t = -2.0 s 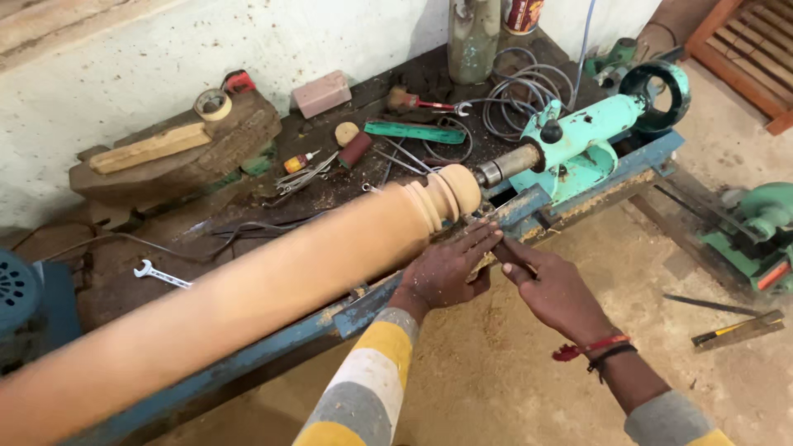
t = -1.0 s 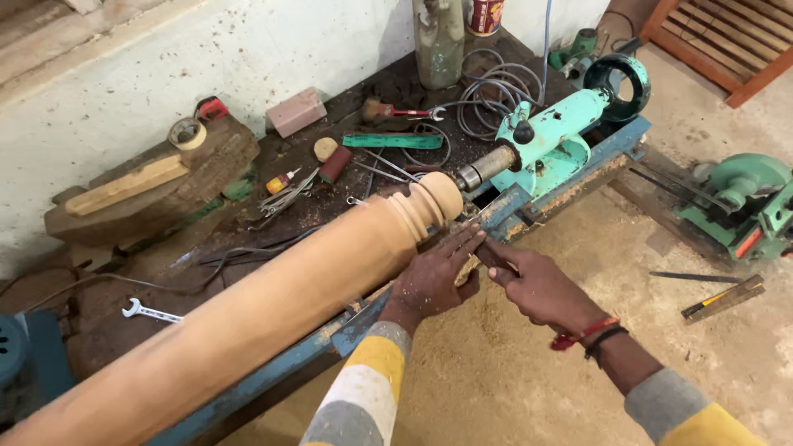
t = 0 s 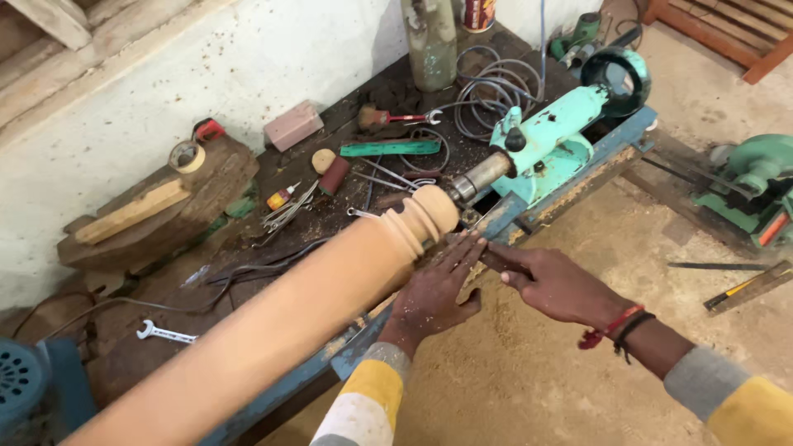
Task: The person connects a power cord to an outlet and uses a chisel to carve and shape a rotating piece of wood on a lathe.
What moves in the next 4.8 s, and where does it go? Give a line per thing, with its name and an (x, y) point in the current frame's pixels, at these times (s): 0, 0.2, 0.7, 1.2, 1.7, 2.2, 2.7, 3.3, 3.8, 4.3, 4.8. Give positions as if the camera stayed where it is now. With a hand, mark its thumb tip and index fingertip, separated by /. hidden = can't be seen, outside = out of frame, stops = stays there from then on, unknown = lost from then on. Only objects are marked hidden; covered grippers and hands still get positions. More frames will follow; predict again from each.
dark metal chisel: (498, 261) (499, 260) (500, 263) (497, 270) (495, 274) (493, 275) (492, 276) (484, 285) (483, 288) (486, 284) (501, 265)
left hand: (478, 298)/(482, 237) (479, 296)/(481, 236) (477, 297)/(480, 240) (473, 292)/(479, 247) (472, 299)/(478, 247) (470, 303)/(477, 245) (471, 302)/(479, 247) (469, 293)/(470, 253) (469, 295)/(468, 255) (469, 298)/(475, 252) (474, 304)/(479, 239)
right hand: (505, 275)/(483, 239) (505, 276)/(486, 236) (495, 276)/(478, 232) (498, 287)/(484, 244) (495, 290)/(482, 247) (494, 289)/(481, 250) (498, 289)/(479, 247) (483, 298)/(469, 245) (485, 301)/(468, 260) (484, 299)/(476, 260) (503, 279)/(490, 248)

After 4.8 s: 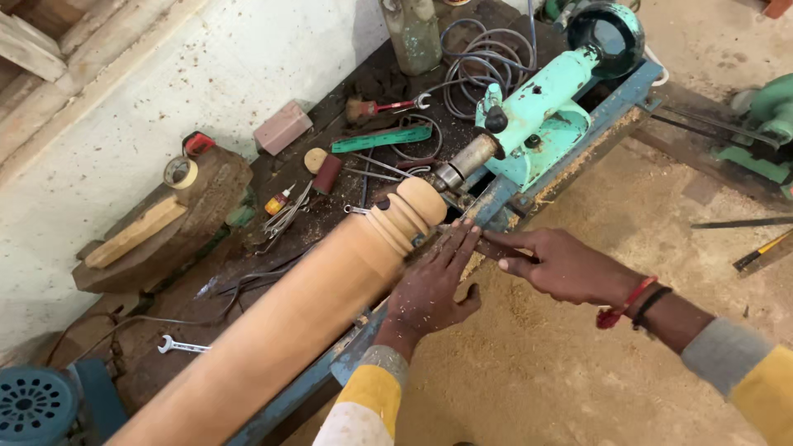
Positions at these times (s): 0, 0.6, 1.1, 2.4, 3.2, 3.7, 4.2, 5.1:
dark metal chisel: (498, 251) (500, 241) (502, 238) (498, 240) (495, 247) (492, 254) (488, 261) (482, 262)
left hand: (474, 293)/(474, 226) (475, 287)/(474, 225) (475, 287)/(478, 222) (471, 279)/(474, 221) stops
right hand: (500, 267)/(486, 234) (503, 253)/(484, 227) (504, 250)/(481, 217) (500, 254)/(484, 226) (492, 260)/(477, 226) (487, 268)/(476, 235) (466, 266)/(451, 227) (482, 278)/(471, 249)

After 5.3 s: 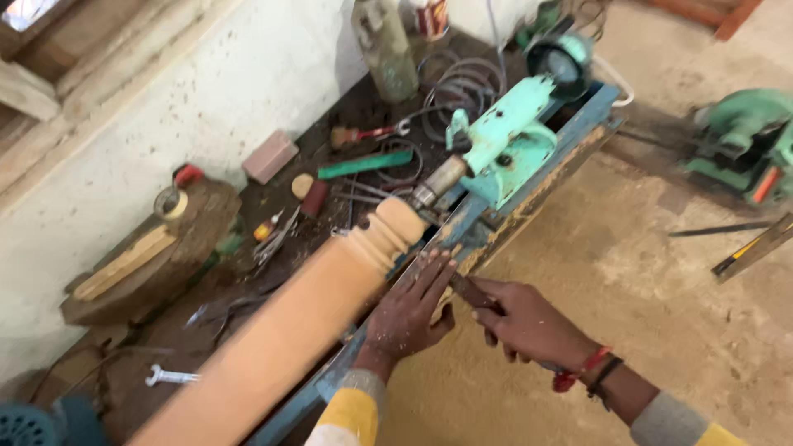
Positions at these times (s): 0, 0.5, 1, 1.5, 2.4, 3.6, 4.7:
dark metal chisel: (471, 292) (478, 284) (468, 276) (466, 275) (467, 280) (476, 259) (481, 245)
left hand: (447, 310)/(452, 260) (445, 308)/(452, 265) (445, 306)/(445, 255) (446, 305)/(444, 253) (447, 314)/(445, 258) (463, 322)/(452, 243) (482, 302)/(464, 235)
right hand: (476, 312)/(460, 280) (484, 299)/(462, 266) (478, 288)/(454, 260) (475, 287)/(451, 259) (476, 294)/(453, 267) (489, 281)/(465, 235) (486, 252)/(468, 230)

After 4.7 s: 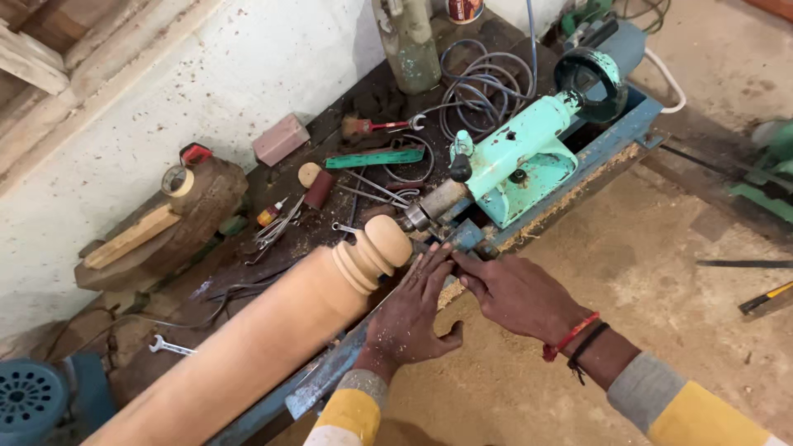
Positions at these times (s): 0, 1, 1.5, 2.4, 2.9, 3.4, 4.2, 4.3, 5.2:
dark metal chisel: (463, 270) (458, 262) (457, 259) (448, 275) (435, 302) (432, 302) (442, 294) (441, 292) (449, 277)
left hand: (458, 327)/(448, 257) (457, 329)/(441, 250) (458, 329)/(440, 251) (450, 321)/(439, 258) (412, 319)/(430, 285) (406, 319)/(430, 279) (403, 316)/(433, 279) (402, 318)/(433, 278) (400, 322)/(434, 270)
right hand: (466, 281)/(452, 253) (462, 270)/(442, 246) (455, 268)/(442, 245) (447, 284)/(443, 268) (433, 314)/(434, 282) (429, 312)/(435, 282) (440, 305)/(434, 284) (441, 304)/(433, 286) (448, 289)/(435, 261)

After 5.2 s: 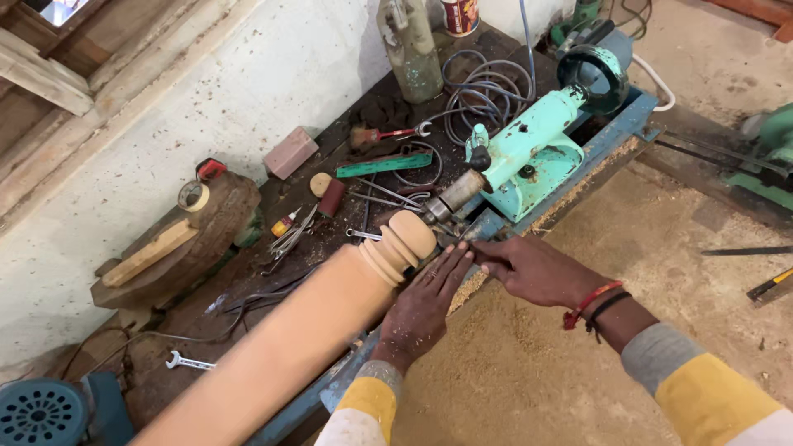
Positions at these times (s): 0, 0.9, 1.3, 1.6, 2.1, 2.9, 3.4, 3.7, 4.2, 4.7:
dark metal chisel: (482, 258) (475, 280) (461, 294) (452, 304) (455, 303) (499, 286) (495, 261) (491, 252) (488, 242) (489, 241)
left hand: (435, 305)/(467, 251) (448, 301)/(462, 258) (451, 312)/(458, 258) (451, 308)/(462, 265) (442, 321)/(460, 269) (460, 321)/(476, 267) (463, 314)/(469, 251) (459, 313)/(468, 252) (454, 313)/(465, 245) (455, 312)/(465, 245)
right hand: (483, 267)/(467, 243) (472, 291)/(466, 272) (460, 300)/(456, 268) (448, 315)/(463, 271) (452, 310)/(461, 271) (508, 290)/(501, 300) (505, 255)/(520, 284) (502, 243)/(522, 269) (498, 234)/(524, 255) (498, 232)/(526, 250)

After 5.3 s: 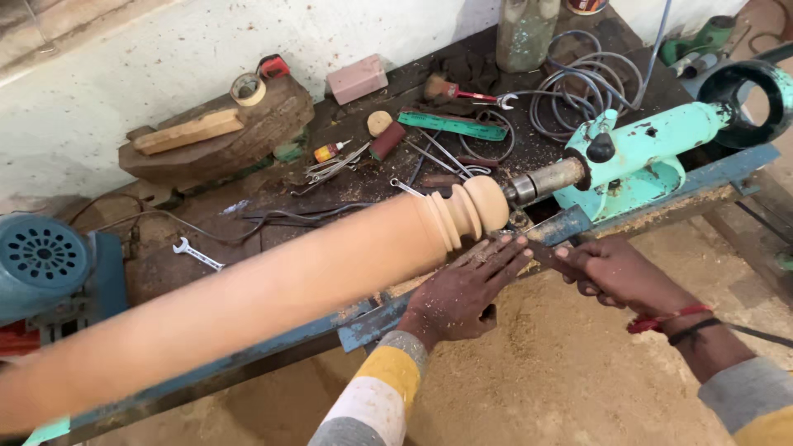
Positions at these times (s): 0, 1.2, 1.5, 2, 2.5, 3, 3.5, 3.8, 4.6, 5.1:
dark metal chisel: (546, 255) (539, 275) (536, 277) (527, 282) (522, 285) (515, 286) (512, 288) stops
left hand: (488, 312)/(528, 248) (493, 312)/(520, 255) (494, 313)/(519, 257) (492, 311)/(515, 258) (491, 308)/(513, 261) (485, 300)/(514, 261) (485, 298)/(514, 261) (487, 301)/(511, 261) stops
right hand: (560, 249)/(570, 281) (550, 269)/(554, 305) (547, 273)/(543, 304) (538, 280)/(534, 312) (531, 283)/(524, 312) (522, 291)/(519, 308) (515, 290)/(516, 306) (514, 292)/(514, 306) (513, 308)/(514, 269) (512, 304)/(514, 270)

